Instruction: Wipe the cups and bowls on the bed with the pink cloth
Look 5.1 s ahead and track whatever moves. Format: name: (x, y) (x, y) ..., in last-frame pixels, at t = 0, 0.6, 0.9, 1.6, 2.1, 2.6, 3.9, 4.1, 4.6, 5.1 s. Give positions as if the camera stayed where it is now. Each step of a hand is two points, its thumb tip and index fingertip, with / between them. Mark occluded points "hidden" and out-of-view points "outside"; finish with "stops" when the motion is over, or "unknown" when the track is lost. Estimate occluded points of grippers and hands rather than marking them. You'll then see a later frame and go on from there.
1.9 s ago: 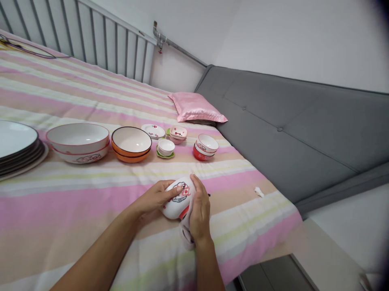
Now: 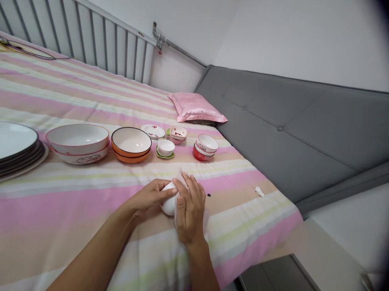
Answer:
pink cloth: (181, 208) (190, 222) (181, 206) (190, 222) (190, 223) (186, 221) (188, 223) (185, 222) (181, 209) (188, 223)
left hand: (179, 192)/(178, 197) (180, 192)/(180, 198) (179, 192)/(178, 198) (181, 199)/(185, 200) (166, 220)/(163, 218) (180, 197)/(178, 203) (178, 187)/(178, 194) (178, 188)/(178, 195) (179, 193)/(178, 197) (179, 188)/(181, 194)
right hand: (181, 196)/(175, 178) (204, 187)/(196, 177) (184, 195)/(179, 177) (205, 187)/(196, 177) (206, 187)/(197, 178) (196, 192)/(193, 175) (201, 188)/(193, 178) (192, 191)/(189, 175) (185, 194)/(177, 178) (200, 188)/(193, 176)

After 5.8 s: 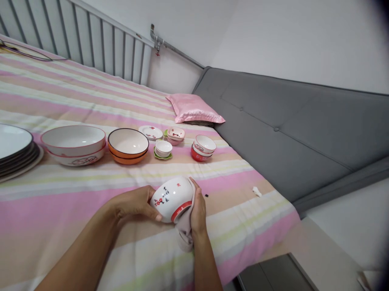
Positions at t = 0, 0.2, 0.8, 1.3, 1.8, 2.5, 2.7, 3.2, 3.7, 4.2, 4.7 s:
pink cloth: (185, 225) (186, 225) (179, 204) (187, 225) (178, 203) (184, 226) (186, 225) (187, 225) (183, 226) (179, 212) (184, 225)
left hand: (163, 222)/(171, 214) (168, 217)/(176, 209) (172, 208)/(175, 203) (172, 210)/(180, 201) (172, 210)/(174, 206) (175, 209)/(181, 203) (175, 209)/(180, 202) (162, 230)/(173, 215) (173, 203)/(173, 209) (174, 196)/(171, 203) (174, 198)/(171, 204)
right hand: (200, 188)/(192, 178) (201, 189)/(193, 178) (176, 197)/(168, 182) (199, 188)/(192, 178) (176, 197)/(168, 181) (195, 189)/(188, 176) (200, 187)/(191, 177) (201, 187)/(191, 178) (194, 191)/(187, 176) (184, 193)/(177, 177) (195, 189)/(188, 176)

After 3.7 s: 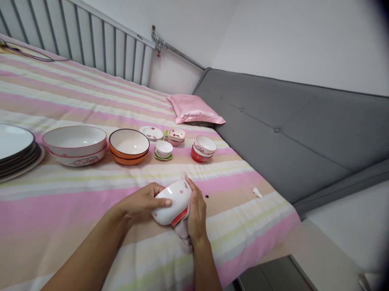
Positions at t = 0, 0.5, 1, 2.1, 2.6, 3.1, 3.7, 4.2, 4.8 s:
white patterned bowl with red foot ring: (173, 203) (170, 203) (172, 203) (182, 202) (175, 201) (177, 201) (174, 202) (174, 202) (179, 201)
pink cloth: (184, 227) (180, 213) (184, 226) (189, 229) (180, 205) (184, 230) (180, 209) (177, 217) (187, 228)
left hand: (174, 204)/(174, 210) (174, 197)/(172, 204) (175, 199)/(172, 205) (173, 225)/(172, 222) (176, 208)/(178, 211) (178, 211)/(180, 213) (177, 209)/(176, 212) (179, 211)/(178, 212) (179, 212)/(182, 214)
right hand: (195, 192)/(188, 177) (185, 194)/(177, 178) (195, 190)/(189, 177) (207, 189)/(197, 180) (183, 197)/(174, 181) (192, 192)/(187, 176) (178, 198)/(171, 181) (175, 197)/(169, 182) (201, 189)/(194, 176)

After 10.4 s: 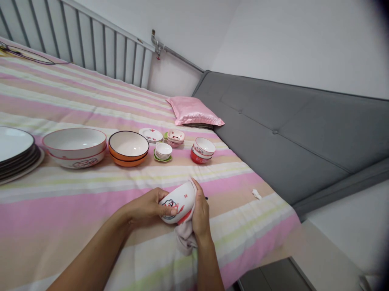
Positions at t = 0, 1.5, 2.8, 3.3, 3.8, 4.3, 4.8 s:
white patterned bowl with red foot ring: (178, 202) (178, 202) (179, 201) (187, 200) (185, 199) (179, 198) (184, 197)
pink cloth: (185, 229) (186, 229) (182, 226) (189, 229) (188, 228) (182, 210) (185, 228)
left hand: (179, 214)/(181, 217) (179, 215)/(182, 217) (181, 205)/(175, 202) (174, 208)/(174, 206) (182, 202)/(177, 205) (180, 190)/(175, 196) (179, 202)/(178, 197)
right hand: (201, 190)/(195, 178) (200, 190)/(195, 178) (189, 196)/(185, 179) (207, 192)/(203, 178) (206, 192)/(203, 178) (182, 196)/(183, 178) (196, 193)/(196, 177)

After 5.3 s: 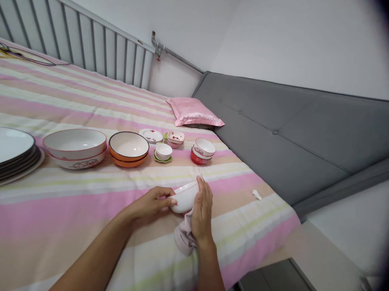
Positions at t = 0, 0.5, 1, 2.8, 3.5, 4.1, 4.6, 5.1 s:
white patterned bowl with red foot ring: (185, 197) (176, 199) (171, 192) (161, 183) (167, 182) (171, 182) (184, 190) (184, 196)
pink cloth: (186, 228) (184, 202) (186, 202) (166, 203) (189, 213) (187, 181) (201, 183) (199, 188)
left hand: (179, 202)/(176, 207) (177, 189)/(171, 198) (170, 179)/(168, 189) (150, 174)/(157, 172) unknown
right hand: (200, 194)/(199, 177) (178, 198)/(179, 178) (166, 202)/(167, 180) (172, 207)/(174, 199) (202, 193)/(198, 192) (173, 199)/(179, 185) (190, 207)/(198, 186) (206, 203)/(206, 181)

